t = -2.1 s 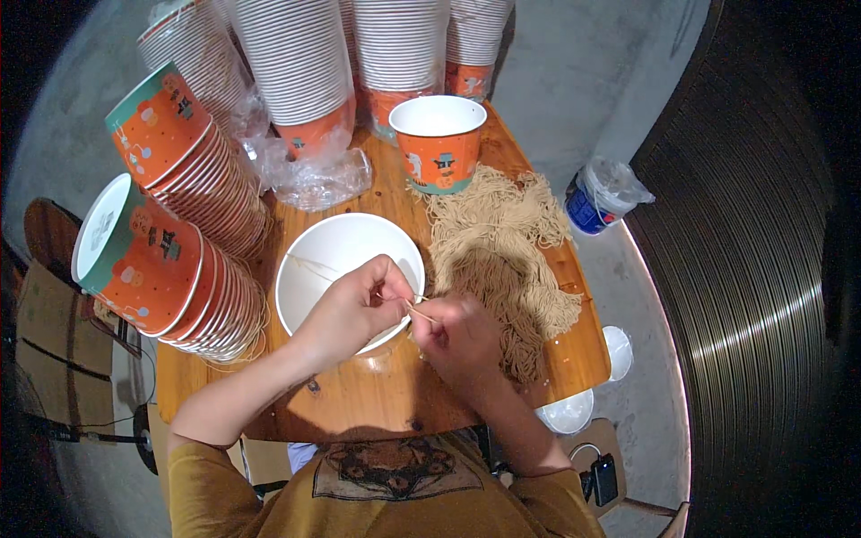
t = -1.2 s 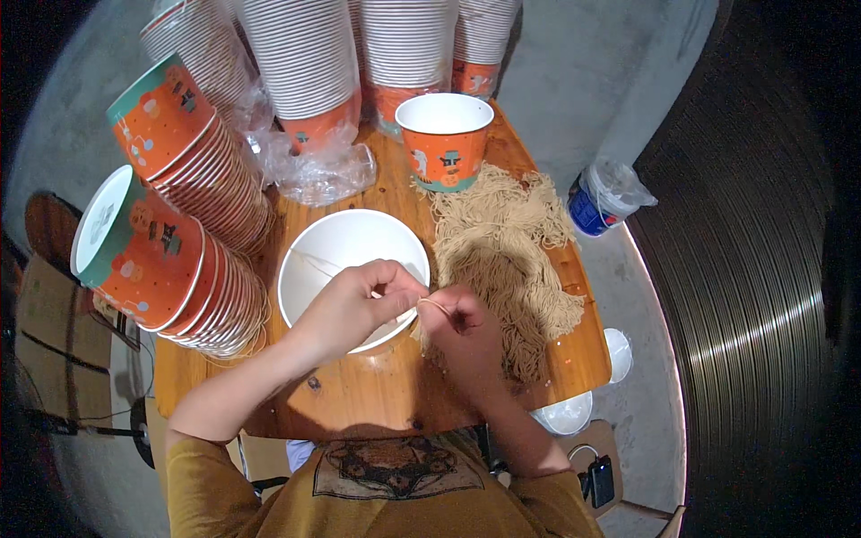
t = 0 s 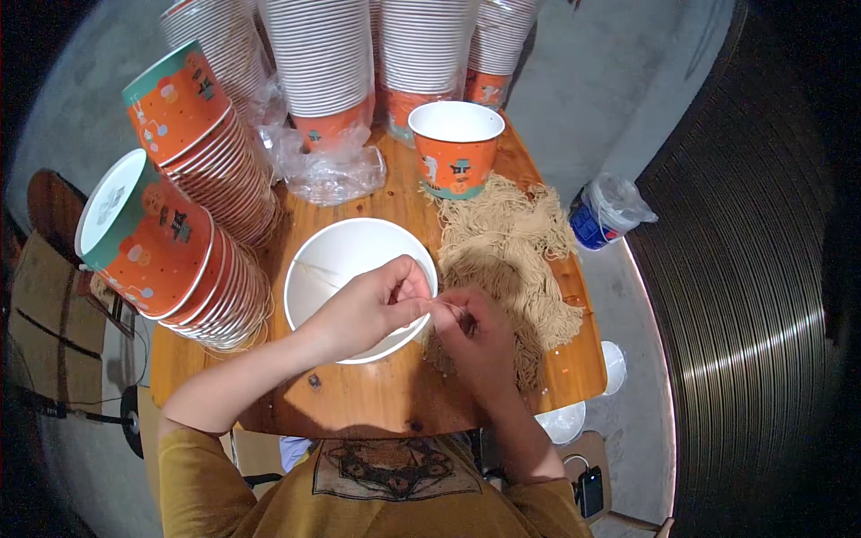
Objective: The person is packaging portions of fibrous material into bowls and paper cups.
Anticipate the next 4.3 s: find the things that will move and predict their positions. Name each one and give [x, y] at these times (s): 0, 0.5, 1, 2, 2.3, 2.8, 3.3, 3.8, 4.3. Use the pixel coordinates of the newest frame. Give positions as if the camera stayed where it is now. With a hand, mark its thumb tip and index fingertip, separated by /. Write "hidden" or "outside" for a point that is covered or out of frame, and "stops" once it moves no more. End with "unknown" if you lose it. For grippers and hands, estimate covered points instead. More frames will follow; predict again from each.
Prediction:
left hand: [425, 308]/[422, 303] [423, 315]/[415, 303] [416, 311]/[410, 307] [424, 309]/[419, 287] [426, 307]/[430, 276] [427, 311]/[425, 272] [427, 310]/[423, 275] [430, 313]/[427, 289] [417, 314]/[417, 303]
right hand: [437, 310]/[440, 303] [431, 313]/[440, 304] [423, 321]/[432, 314] [441, 307]/[442, 298] [439, 306]/[440, 297] [440, 310]/[443, 308] stops

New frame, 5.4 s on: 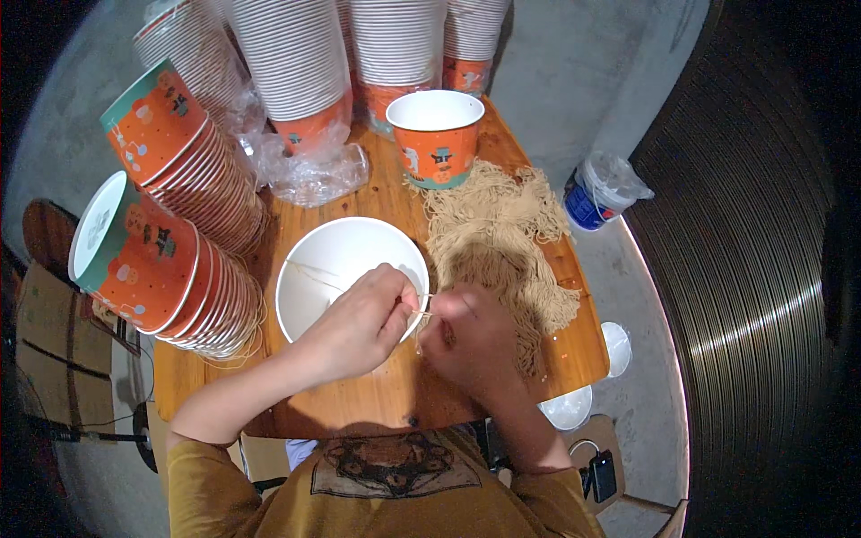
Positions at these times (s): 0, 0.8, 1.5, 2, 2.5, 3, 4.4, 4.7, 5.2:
orange paper bucket with white inside: [350, 282] [343, 279] [358, 261] [356, 258] [322, 316] [71, 234] [140, 238] stops
orange paper bucket with white inside: [435, 137] [435, 137] [435, 137] [435, 137] [435, 137] [435, 137] [319, 239] stops
piece of tan twine: [420, 311] [411, 301] [361, 259] [367, 256] [334, 278] hidden hidden hidden hidden
piece of tan twine: hidden hidden hidden hidden hidden hidden hidden [385, 302] [387, 330]
left hand: [410, 307]/[404, 304] [396, 308]/[392, 294] [356, 318]/[351, 309] [364, 324]/[353, 320] [304, 335]/[299, 319] unknown
right hand: [426, 322]/[437, 304] [437, 335]/[440, 320] [383, 292]/[380, 288] [390, 272]/[386, 263] [405, 327]/[392, 306] [139, 209]/[143, 230] [445, 249]/[450, 244] [415, 281]/[425, 277] [340, 428]/[340, 413]

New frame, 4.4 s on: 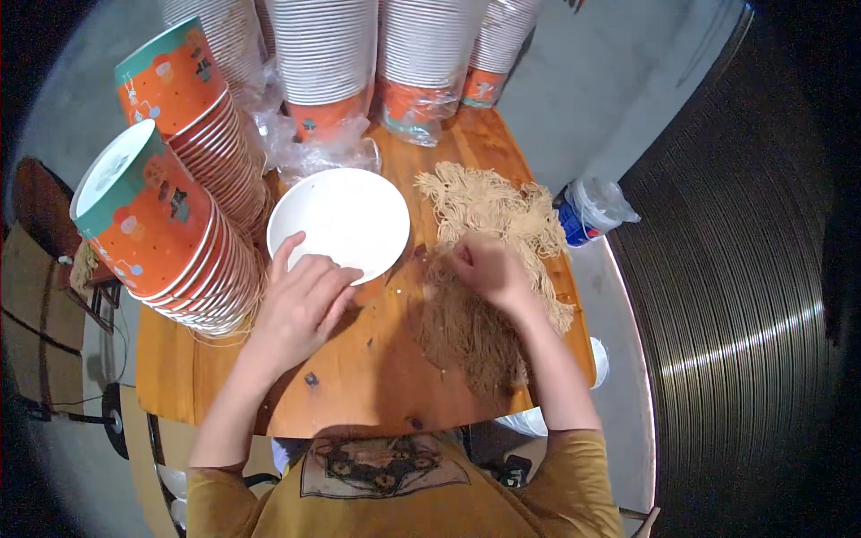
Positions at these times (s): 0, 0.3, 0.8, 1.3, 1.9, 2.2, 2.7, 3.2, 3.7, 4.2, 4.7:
piece of tan twine: hidden [403, 301] [419, 330] [365, 347] [373, 336] [375, 329] [368, 327] [377, 326] [385, 281] [390, 280] [388, 301]
left hand: [345, 297]/[353, 275] [369, 344]/[371, 319] [382, 415]/[374, 369] [361, 354]/[357, 341] [359, 325]/[361, 325] [360, 318]/[358, 315] [358, 322]/[359, 315] [367, 322]/[368, 314] [360, 292]/[370, 272] [366, 292]/[382, 265] [380, 306]/[378, 293]
right hand: [455, 255]/[460, 250] [429, 284]/[437, 280] [368, 427]/[369, 412] [380, 339]/[378, 344] [391, 328]/[392, 350] [395, 325]/[405, 299] [373, 337]/[376, 336] [383, 331]/[382, 330] [390, 290]/[402, 289] [393, 288]/[406, 287] [387, 310]/[398, 309]

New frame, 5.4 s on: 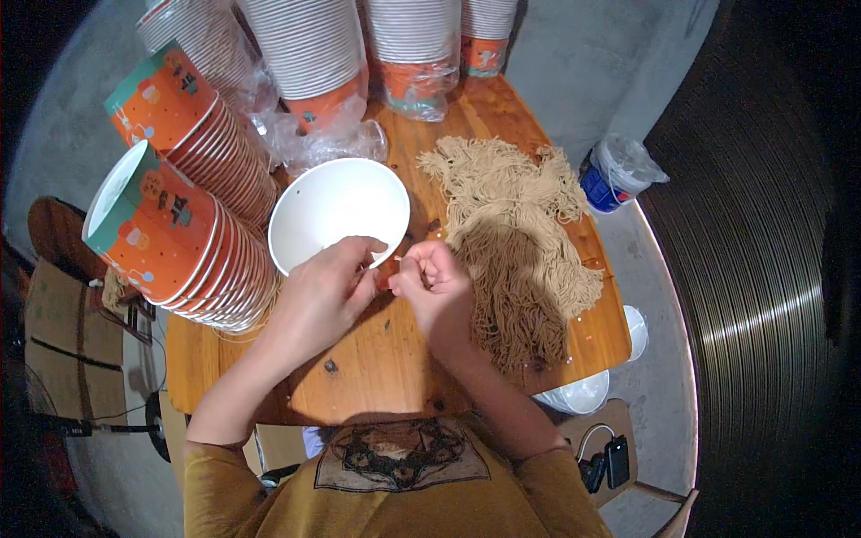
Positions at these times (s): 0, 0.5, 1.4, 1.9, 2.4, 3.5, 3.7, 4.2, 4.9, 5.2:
orange paper bucket with white inside: [339, 223] [338, 224] [338, 226] [338, 245] [345, 249] [350, 251] stops
piece of tan twine: [397, 260] [394, 261] [399, 258] [396, 244] [406, 251] [433, 261] [420, 263] [418, 266] [421, 267] [427, 263]
left hand: [367, 274]/[373, 249] [371, 272]/[384, 241] [380, 228]/[373, 227] [401, 269]/[405, 253] [417, 259]/[425, 261] [412, 266]/[414, 254] [415, 270]/[413, 252] [406, 270]/[404, 261] [416, 268]/[414, 243] [419, 274]/[417, 235]
right hand: [400, 264]/[407, 263] [395, 263]/[400, 261] [409, 241]/[411, 226] [395, 243]/[399, 250] [411, 232]/[399, 235] [462, 251]/[462, 242] [433, 267]/[441, 252] [421, 270]/[437, 262] [429, 271]/[437, 271] [434, 265]/[438, 263]

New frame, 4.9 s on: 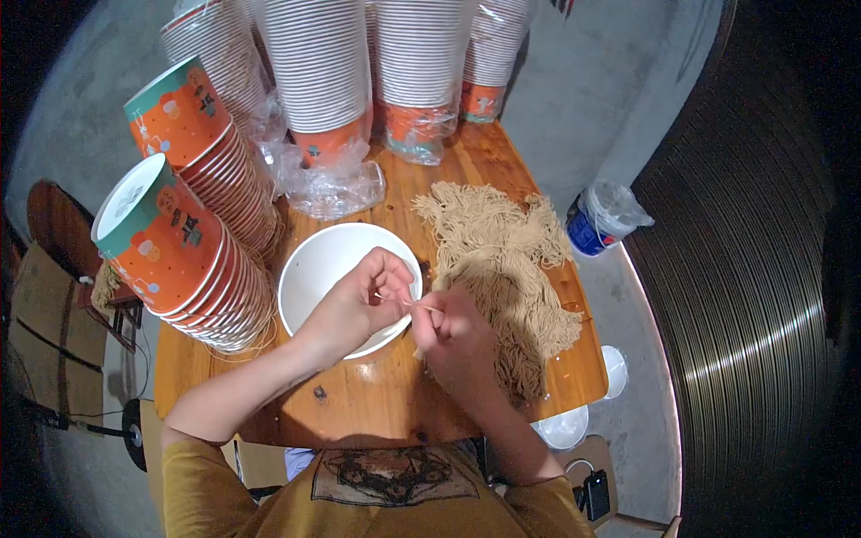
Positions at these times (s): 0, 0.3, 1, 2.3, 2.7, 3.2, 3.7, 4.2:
orange paper bucket with white inside: [348, 286] [350, 286] [351, 287] [353, 287] [352, 286] [351, 285] [367, 297] [367, 286]
piece of tan twine: [413, 305] [418, 303] [417, 311] [419, 318] [419, 323] [424, 326] [364, 331] [366, 300]
left hand: [408, 306]/[408, 283] [411, 312]/[411, 276] [415, 313]/[416, 284] [406, 308]/[401, 305] [406, 305]/[401, 304] [403, 339]/[385, 329] [344, 364]/[338, 352] [349, 340]/[339, 337]
right hand: [419, 310]/[427, 310] [424, 304]/[428, 303] [426, 313]/[427, 304] [425, 326]/[433, 314] [422, 333]/[431, 322] [449, 347]/[453, 337] [376, 312]/[378, 303] [377, 287]/[387, 286]

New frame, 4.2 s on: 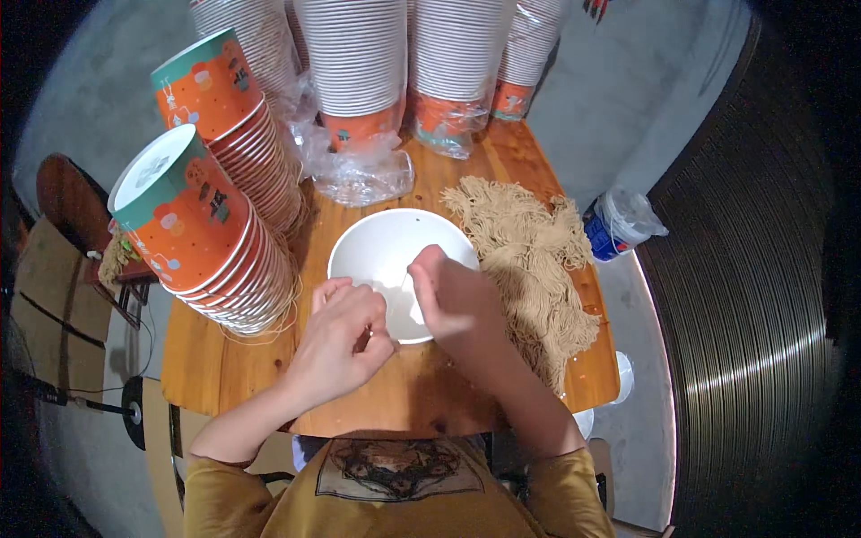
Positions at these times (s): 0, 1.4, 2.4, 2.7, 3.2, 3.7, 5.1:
orange paper bucket with white inside: [402, 274] [391, 266] [386, 262] [388, 262] [371, 263] [356, 266] [361, 272]
piece of tan twine: [401, 289] [419, 256] [377, 253] [453, 246] [429, 245] [402, 239] [404, 257]
left hand: [379, 328]/[370, 325] [347, 272]/[350, 242] [449, 275]/[447, 252] [444, 284]/[441, 262] [409, 312]/[416, 270] [366, 313]/[392, 258] [408, 299]/[406, 291]
right hand: [413, 276]/[423, 276] [518, 232]/[502, 225] [457, 283]/[450, 263] [474, 285]/[480, 279] [465, 291]/[470, 293] [423, 291]/[430, 286] [429, 300]/[436, 297]

